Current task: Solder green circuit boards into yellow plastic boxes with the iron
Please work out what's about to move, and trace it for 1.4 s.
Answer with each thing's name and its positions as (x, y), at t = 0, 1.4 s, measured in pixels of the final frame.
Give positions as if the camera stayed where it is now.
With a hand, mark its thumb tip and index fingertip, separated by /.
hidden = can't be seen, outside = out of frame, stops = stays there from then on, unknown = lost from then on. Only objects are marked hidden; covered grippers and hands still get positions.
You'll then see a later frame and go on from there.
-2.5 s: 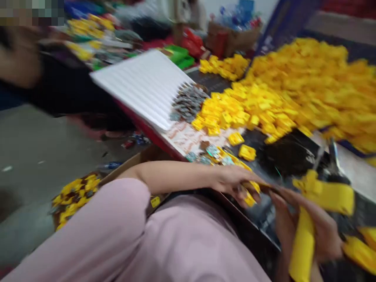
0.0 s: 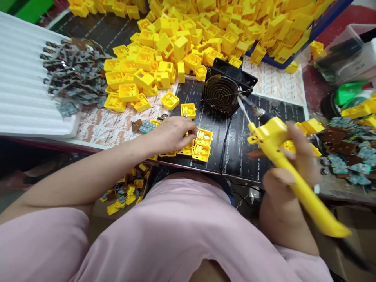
yellow soldering iron: (288, 168) (273, 170)
right hand: (278, 166)/(285, 129) (241, 157)/(248, 162)

